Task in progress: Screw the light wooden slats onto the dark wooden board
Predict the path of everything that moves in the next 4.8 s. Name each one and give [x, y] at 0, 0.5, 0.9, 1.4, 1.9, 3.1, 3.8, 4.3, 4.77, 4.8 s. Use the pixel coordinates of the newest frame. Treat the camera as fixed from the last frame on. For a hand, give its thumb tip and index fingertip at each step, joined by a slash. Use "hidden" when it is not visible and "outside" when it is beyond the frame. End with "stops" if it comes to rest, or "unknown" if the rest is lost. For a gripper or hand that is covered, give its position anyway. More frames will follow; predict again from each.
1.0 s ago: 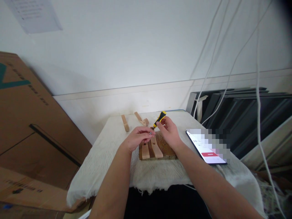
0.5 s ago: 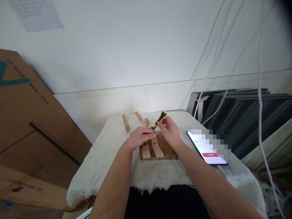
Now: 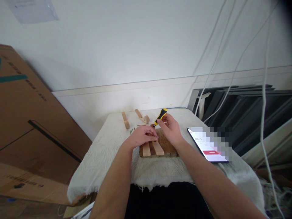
yellow and black screwdriver: [160, 117] [159, 118] [162, 121] [158, 124] [155, 123] stops
left hand: [158, 139]/[157, 138] [156, 141]/[155, 141] [156, 141]/[155, 141] [156, 141]/[153, 143] [155, 141]/[154, 142] [155, 126]/[150, 124] [155, 125]/[151, 128] [155, 125]/[151, 123] [155, 126]/[152, 125] [155, 126]/[152, 125]
right hand: [158, 120]/[159, 119] [158, 120]/[159, 119] [160, 124]/[162, 124] [156, 127]/[159, 127] [152, 127]/[155, 126] [151, 129]/[152, 127] [152, 130]/[152, 128] [152, 131]/[154, 129] stops

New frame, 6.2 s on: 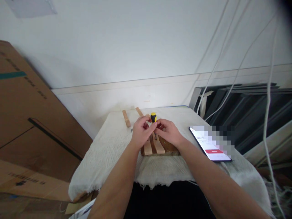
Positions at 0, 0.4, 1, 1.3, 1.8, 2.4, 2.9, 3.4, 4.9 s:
left hand: [155, 123]/[153, 122] [154, 123]/[154, 124] [155, 124]/[153, 124] [156, 124]/[153, 125] [155, 125]/[153, 126] [155, 124]/[154, 128] [156, 124]/[151, 128] [153, 125]/[155, 124] [157, 124]/[155, 126]

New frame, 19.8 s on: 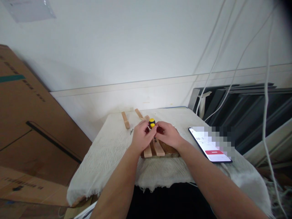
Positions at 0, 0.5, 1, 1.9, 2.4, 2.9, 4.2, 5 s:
left hand: [155, 126]/[151, 132] [155, 127]/[151, 132] [154, 125]/[154, 128] [153, 131]/[153, 137] [153, 134]/[154, 140] [152, 132]/[152, 138] [155, 126]/[154, 125] [156, 125]/[155, 125]

